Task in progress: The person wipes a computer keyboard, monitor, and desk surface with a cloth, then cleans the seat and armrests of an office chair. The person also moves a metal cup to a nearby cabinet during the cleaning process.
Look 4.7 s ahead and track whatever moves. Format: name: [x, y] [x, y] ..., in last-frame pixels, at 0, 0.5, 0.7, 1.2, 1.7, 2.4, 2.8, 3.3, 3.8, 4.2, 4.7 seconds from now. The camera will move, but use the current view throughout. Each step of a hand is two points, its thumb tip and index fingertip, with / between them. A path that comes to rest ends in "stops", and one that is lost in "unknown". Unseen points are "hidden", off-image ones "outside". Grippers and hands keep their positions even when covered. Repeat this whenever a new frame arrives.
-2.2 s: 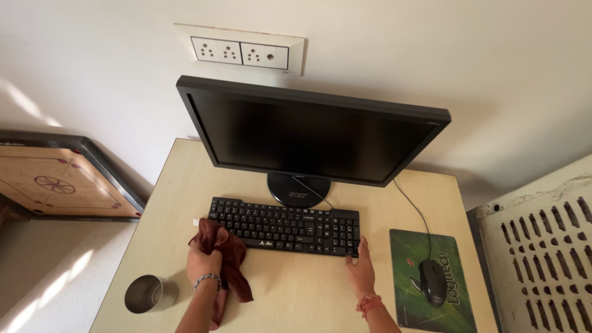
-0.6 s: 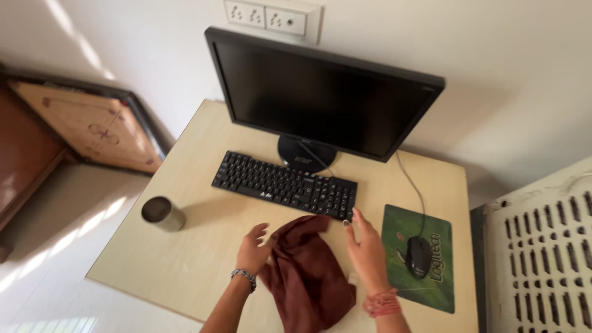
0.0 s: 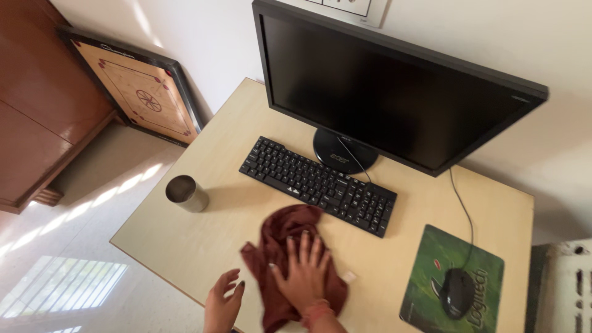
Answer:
maroon cloth: [291, 261] [286, 270] [335, 271] [290, 252] [229, 243] [205, 203] [209, 190] [202, 184] [221, 146] [258, 138] [266, 132]
steel cup: [187, 193] [187, 193] [187, 193] [187, 193] [176, 193] [130, 172] [118, 149] [100, 140] [118, 131] [131, 125] [136, 133]
left hand: [241, 285]/[237, 271] [206, 280]/[195, 267] [210, 252]/[176, 240] [207, 210]/[165, 181] [190, 204]/[174, 180] [150, 183]/[123, 164] [137, 165]/[113, 140] [116, 156]/[100, 129] [132, 146]/[116, 120] [141, 141]/[130, 115] [147, 147]/[135, 124]
right hand: [274, 266]/[292, 239] [281, 285]/[290, 257] [329, 289]/[343, 262] [258, 267]/[273, 234] [194, 270]/[204, 241] [175, 212]/[186, 187] [186, 193]/[199, 171] [191, 177]/[213, 168] [210, 136]/[231, 127] [265, 120]/[284, 131] [262, 114]/[285, 115]

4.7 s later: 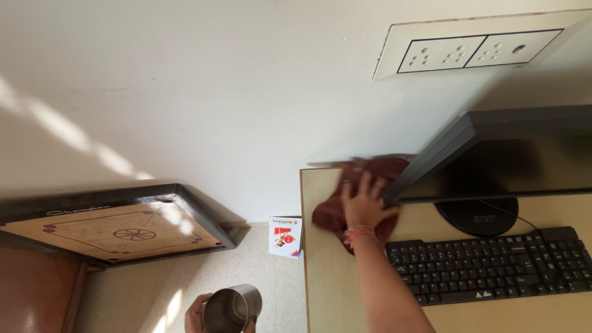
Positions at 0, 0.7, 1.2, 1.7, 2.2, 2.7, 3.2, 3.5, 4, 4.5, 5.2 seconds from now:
maroon cloth: [363, 202] [322, 252] [359, 299] outside [353, 326] [401, 328] [467, 325] [475, 322] outside [514, 306] [514, 306]
steel cup: [231, 309] outside outside outside outside outside outside outside outside outside outside
left hand: [251, 313]/[210, 293] outside/[219, 318] outside outside outside outside outside outside outside/[471, 304] outside/[572, 279] outside
right hand: [347, 184]/[369, 171] [299, 268]/[306, 235] outside/[352, 314] outside outside outside/[422, 332] outside/[511, 305] outside/[536, 320] outside/[544, 331] outside outside

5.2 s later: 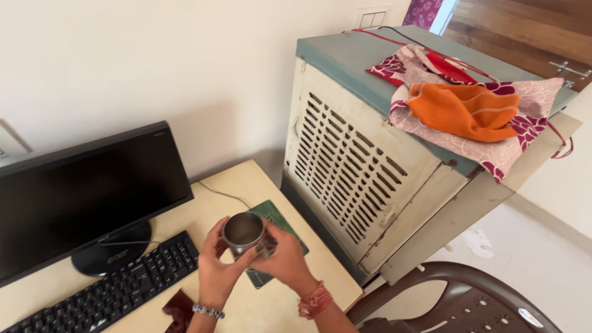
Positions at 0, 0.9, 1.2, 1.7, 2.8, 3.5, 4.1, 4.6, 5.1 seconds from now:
maroon cloth: [180, 313] [180, 313] [180, 313] [180, 313] [180, 313] [180, 313] outside outside outside
steel cup: [247, 235] [355, 78] [365, 50] [367, 41] [365, 34] [365, 34] hidden hidden hidden
left hand: [254, 251]/[228, 218] [341, 86]/[337, 73] [347, 61]/[351, 50] [351, 56]/[352, 40] [304, 118]/[297, 96] [181, 276]/[169, 259] outside outside outside
right hand: [245, 261]/[253, 222] [349, 85]/[358, 74] [357, 53]/[366, 46] [358, 42]/[370, 39] [317, 98]/[325, 82] [206, 267]/[207, 248] outside outside/[185, 331] outside/[227, 324]

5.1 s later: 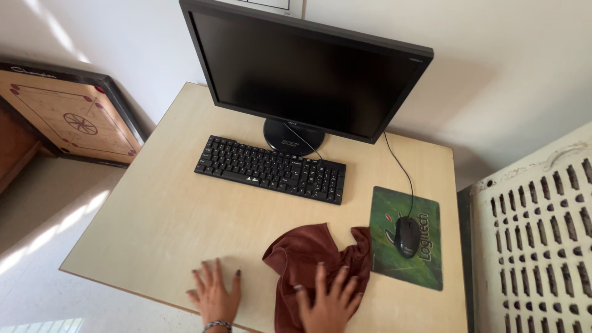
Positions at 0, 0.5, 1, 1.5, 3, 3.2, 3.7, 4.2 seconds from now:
maroon cloth: [316, 271] [289, 240] [258, 234] [269, 244] [377, 292] [399, 311] [349, 302] outside
left hand: [238, 273]/[215, 257] [222, 257]/[203, 241] [224, 253]/[211, 243] [237, 258]/[211, 239] [309, 311]/[289, 282] [314, 308]/[294, 282] [305, 332]/[287, 308] outside/[279, 328]
right hand: [299, 283]/[323, 258] [244, 252]/[272, 217] [225, 260]/[236, 225] [241, 274]/[253, 237] outside/[364, 298] outside/[388, 316] outside/[322, 298] outside/[404, 331]

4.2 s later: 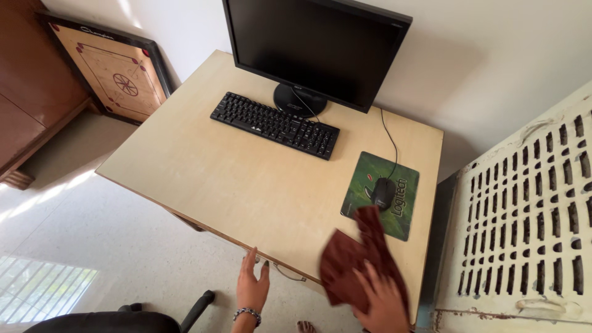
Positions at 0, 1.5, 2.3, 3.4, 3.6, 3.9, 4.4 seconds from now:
maroon cloth: [361, 268] [174, 321] outside outside outside outside outside
black office chair: [130, 322] [130, 322] [130, 322] outside outside outside outside
left hand: [265, 265]/[254, 247] [97, 330]/[78, 321] outside outside outside outside outside
right hand: [351, 305]/[357, 268] [174, 310]/[175, 289] outside outside outside outside outside

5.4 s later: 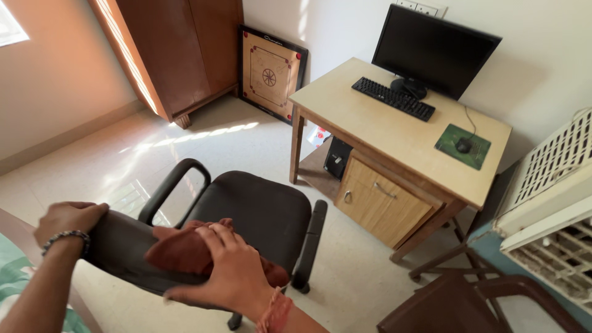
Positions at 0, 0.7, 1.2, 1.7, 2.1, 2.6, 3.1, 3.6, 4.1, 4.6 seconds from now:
maroon cloth: [194, 249] [173, 257] [186, 253] [197, 230] [210, 164] [224, 118] [227, 121] [306, 196] [331, 185] [324, 191]
black office chair: [217, 239] [187, 241] [197, 237] [200, 218] [196, 165] [205, 120] [207, 112] [217, 117] [230, 117] [244, 139]
left hand: [105, 206]/[91, 208] [81, 201]/[78, 199] [115, 204]/[68, 213] [130, 184]/[90, 189] [160, 133]/[122, 140] [186, 94]/[159, 95] [182, 93]/[156, 94] [182, 95]/[151, 96] [182, 98]/[149, 100] [186, 105]/[159, 106]
right hand: [175, 295]/[205, 228] [174, 301]/[182, 239] [182, 291]/[192, 240] [193, 259]/[211, 221] [204, 190]/[225, 160] [217, 136]/[235, 116] [224, 135]/[240, 119] [313, 179]/[318, 184] [334, 171]/[340, 181] [310, 174]/[313, 185]

